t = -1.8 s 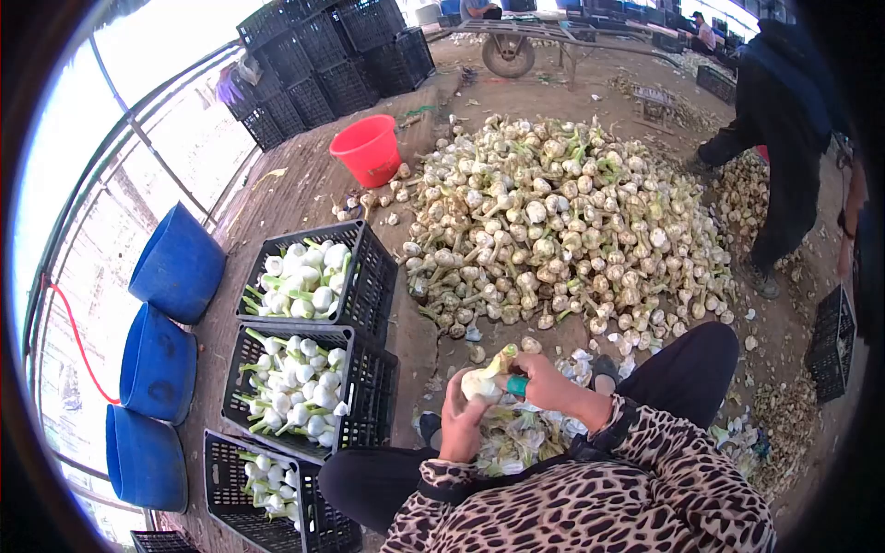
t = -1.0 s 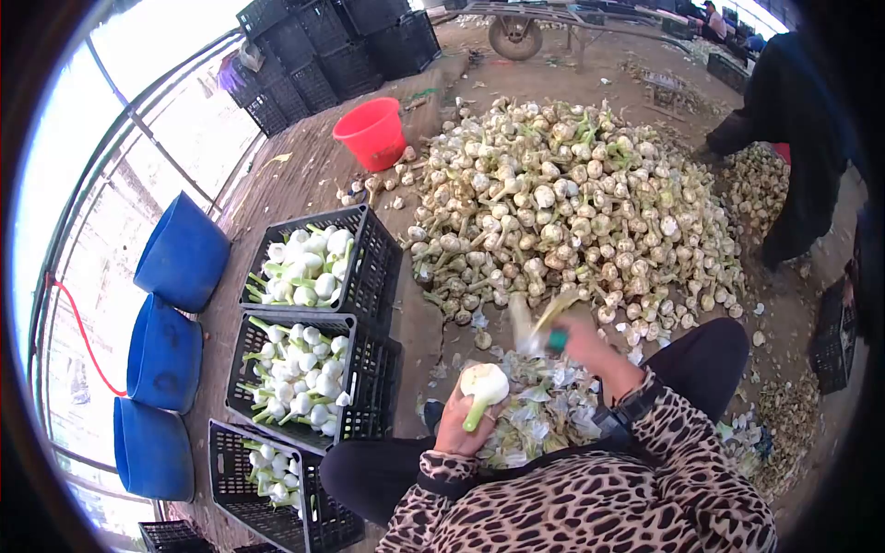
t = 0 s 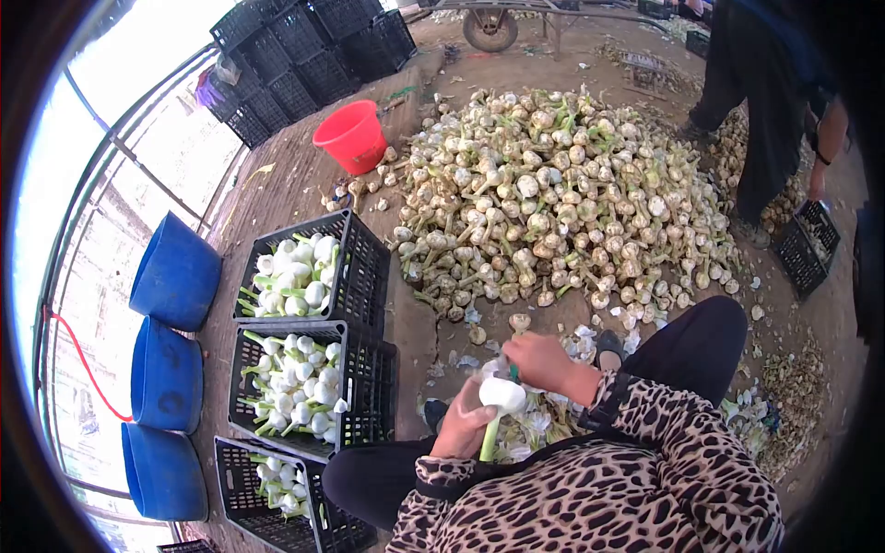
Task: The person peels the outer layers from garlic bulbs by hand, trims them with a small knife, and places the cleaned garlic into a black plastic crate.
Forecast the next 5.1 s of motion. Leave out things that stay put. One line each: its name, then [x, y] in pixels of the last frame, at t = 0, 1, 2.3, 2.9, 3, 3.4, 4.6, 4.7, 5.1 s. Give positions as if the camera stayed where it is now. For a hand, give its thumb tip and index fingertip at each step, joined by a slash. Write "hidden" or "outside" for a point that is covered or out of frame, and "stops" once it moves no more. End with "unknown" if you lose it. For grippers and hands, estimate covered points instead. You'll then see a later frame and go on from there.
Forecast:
small knife with teal handle: [514, 371] hidden [520, 382] [531, 368] [531, 375] hidden [505, 357] [522, 348] [514, 372]
garlic bulb with stalk: [501, 395] [492, 386] [445, 406] [455, 405] [397, 424] hidden hidden hidden hidden
garlic bulb with stalk: [520, 322] [520, 322] [520, 322] [520, 322] [520, 322] [520, 322] [481, 345] [478, 348] [489, 372]
left hand: [496, 409]/[492, 374] [497, 406]/[470, 366] [453, 424]/[423, 394] [464, 426]/[432, 395] [408, 439]/[372, 417] [370, 403]/[333, 376] [488, 359]/[471, 336] [490, 361]/[471, 338] [508, 390]/[475, 359]
right hand: [521, 362]/[514, 358] [535, 358]/[535, 346] [517, 379]/[514, 370] [527, 360]/[528, 352] [527, 373]/[524, 365] [538, 395]/[537, 395] [506, 354]/[481, 327] [524, 341]/[511, 320] [496, 366]/[497, 363]

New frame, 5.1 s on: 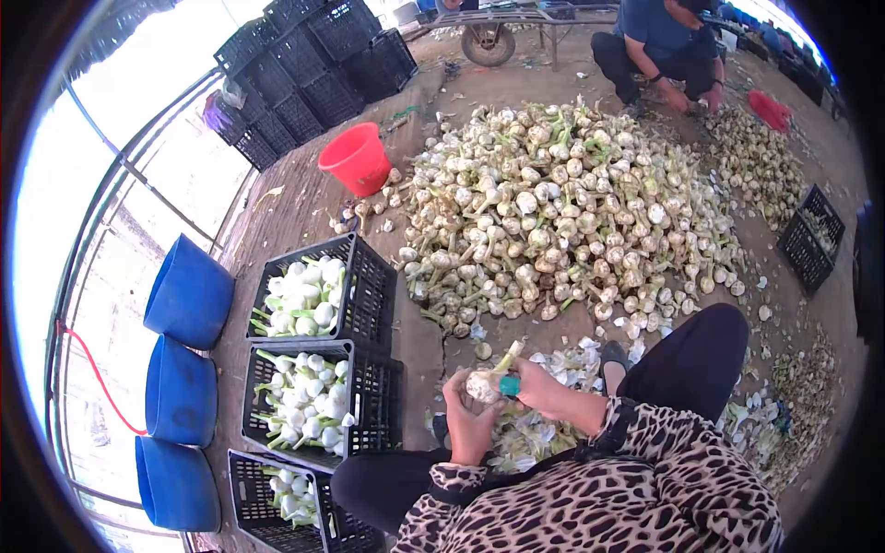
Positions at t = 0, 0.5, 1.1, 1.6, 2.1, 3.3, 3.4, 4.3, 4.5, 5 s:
small knife with teal handle: [509, 386] [509, 387] [514, 387] [566, 322] [503, 387] [518, 393] [515, 392] [524, 405] [523, 396] [520, 370]
garlic bulb with stalk: [484, 386] [475, 389] [485, 390] [485, 394] [472, 387] [487, 392] [486, 394] [264, 499] [285, 507] hidden
left hand: [503, 403]/[470, 373] [475, 397]/[468, 378] [469, 386]/[487, 376] [465, 403]/[480, 377] [452, 386]/[472, 376] [500, 408]/[473, 378] [500, 410]/[474, 379] [268, 478]/[282, 455] [405, 385]/[408, 373] [500, 368]/[497, 361]
right hand: [490, 380]/[493, 377] [493, 385]/[491, 378] [496, 385]/[491, 378] [548, 314]/[538, 310] [499, 383]/[494, 374] [514, 389]/[502, 377] [504, 394]/[495, 379] [526, 408]/[516, 406] [536, 406]/[532, 405] [526, 264]/[528, 247]

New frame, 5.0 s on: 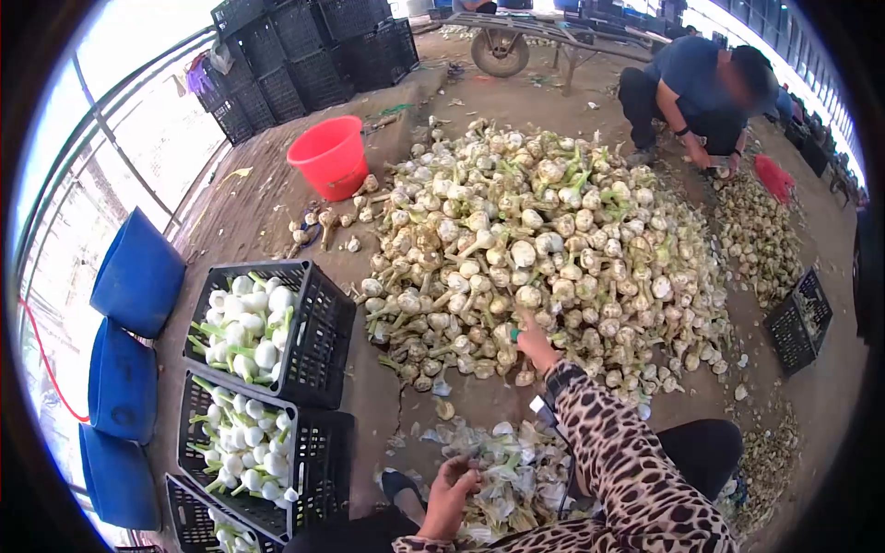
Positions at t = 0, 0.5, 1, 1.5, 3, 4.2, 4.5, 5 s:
small knife with teal handle: [496, 478] [501, 457] [496, 528] [484, 521] [553, 458] [505, 501] [510, 502] [488, 534]
garlic bulb with stalk: [527, 297] [456, 469] [449, 495] [442, 503] [447, 507] [460, 511] [451, 503] [447, 498]
left hand: [472, 472]/[468, 459] [433, 469]/[445, 453] [482, 532]/[440, 493] outside/[429, 508] [430, 530]/[462, 505] [456, 541]/[467, 505] [447, 538]/[451, 503] [468, 531]/[454, 499]
right hand: [512, 331]/[517, 309] [481, 462]/[483, 456] [473, 524]/[472, 510] [466, 521]/[466, 503] [550, 443]/[533, 440] [513, 495]/[507, 483] [504, 508]/[504, 490] [488, 529]/[486, 522]

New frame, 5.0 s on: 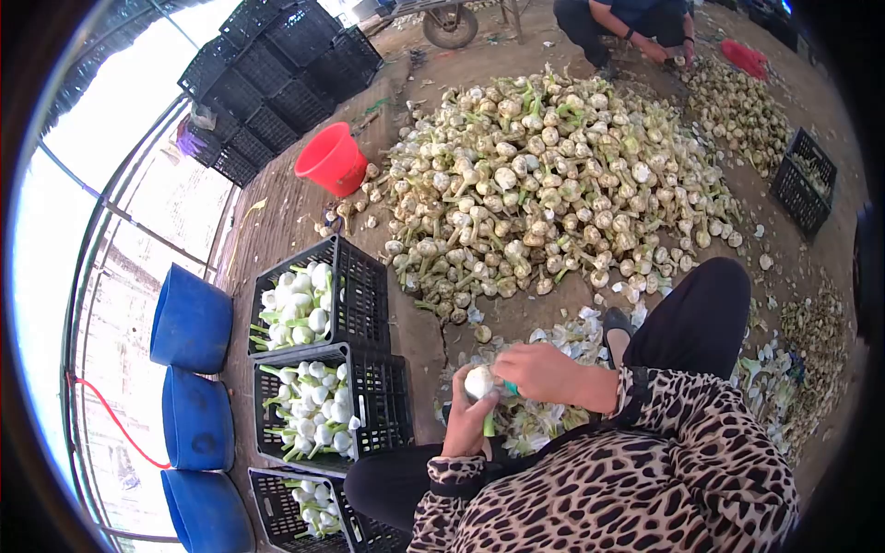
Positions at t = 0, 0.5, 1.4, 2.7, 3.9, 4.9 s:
small knife with teal handle: [509, 387] [504, 381] [530, 383] [498, 299] [501, 372] [541, 326]
garlic bulb with stalk: [481, 383] [488, 386] [275, 497] hidden hidden hidden
garlic bulb with stalk: hidden hidden hidden [480, 305] [468, 375] [485, 376]
left hand: [495, 394]/[477, 367] [505, 404]/[484, 370] [270, 503]/[269, 485] [472, 351]/[464, 341] [452, 377]/[463, 365] [481, 392]/[474, 354]
right hand: [508, 382]/[504, 375] [511, 367]/[508, 359] [528, 383]/[522, 378] [487, 297]/[491, 298] [480, 374]/[476, 364] [522, 317]/[513, 310]

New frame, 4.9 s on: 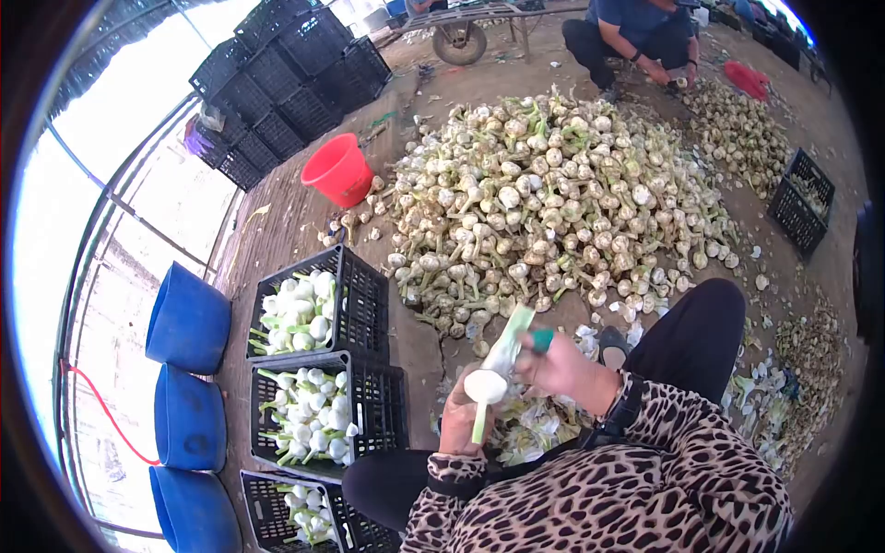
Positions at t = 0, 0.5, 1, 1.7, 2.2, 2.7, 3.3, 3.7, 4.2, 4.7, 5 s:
small knife with teal handle: [541, 340] [520, 380] [500, 395] [530, 383] [527, 378] [535, 386] [529, 366] [523, 348] [516, 324] [505, 370] [504, 373]
garlic bulb with stalk: [485, 387] [472, 382] [477, 389] [489, 395] [430, 413] [287, 470] hidden hidden hidden hidden hidden
garlic bulb with stalk: hidden hidden hidden hidden hidden hidden hidden [505, 302] [496, 368] [487, 373] [481, 377]
left hand: [482, 402]/[475, 366] [469, 395]/[462, 369] [474, 394]/[474, 377] [497, 413]/[473, 377] [419, 420]/[428, 397] [276, 482]/[280, 459] [447, 382]/[444, 376] [478, 364]/[476, 358] [482, 361]/[477, 344] [493, 390]/[466, 362] [472, 383]/[462, 362]
right hand: [523, 331]/[515, 324] [510, 379]/[505, 364] [504, 387]/[494, 374] [524, 384]/[517, 371] [518, 378]/[515, 376] [525, 389]/[526, 382] [550, 383]/[545, 385] [500, 316]/[500, 304] [499, 320]/[490, 325] [486, 365]/[487, 370] [487, 370]/[486, 359]

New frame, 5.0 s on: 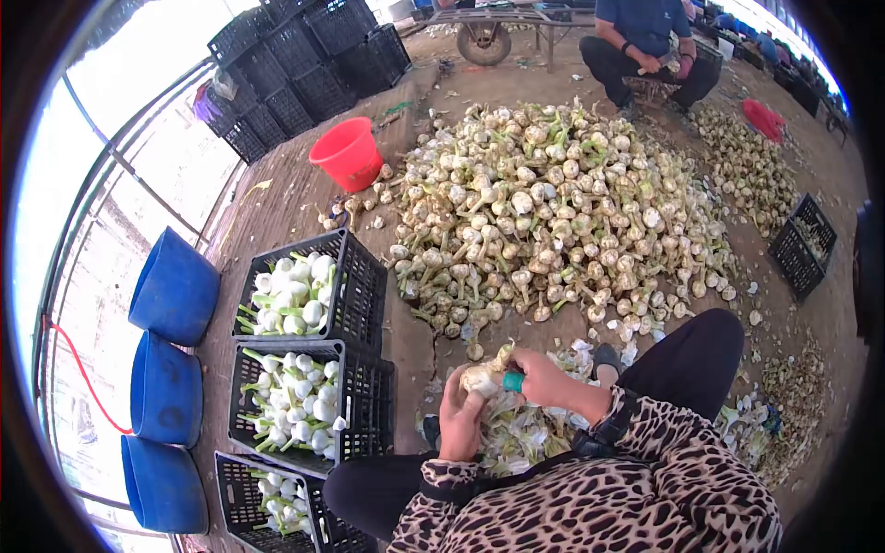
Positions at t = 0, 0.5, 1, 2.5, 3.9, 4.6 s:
small knife with teal handle: [512, 382] [518, 381] [568, 348] [532, 372] hidden [533, 340]
garlic bulb with stalk: [480, 382] [486, 381] [495, 393] [489, 389] hidden hidden
garlic bulb with stalk: [474, 351] [474, 351] [474, 351] [474, 351] [474, 351] [494, 374]
left hand: [478, 389]/[468, 366] [490, 379]/[488, 366] [494, 396]/[500, 364] [507, 406]/[481, 368] [451, 369]/[450, 361] [494, 372]/[489, 353]
right hand: [496, 377]/[494, 365] [506, 379]/[500, 373] [545, 347]/[525, 347] [520, 380]/[515, 369] [487, 360]/[477, 352] [512, 335]/[506, 343]

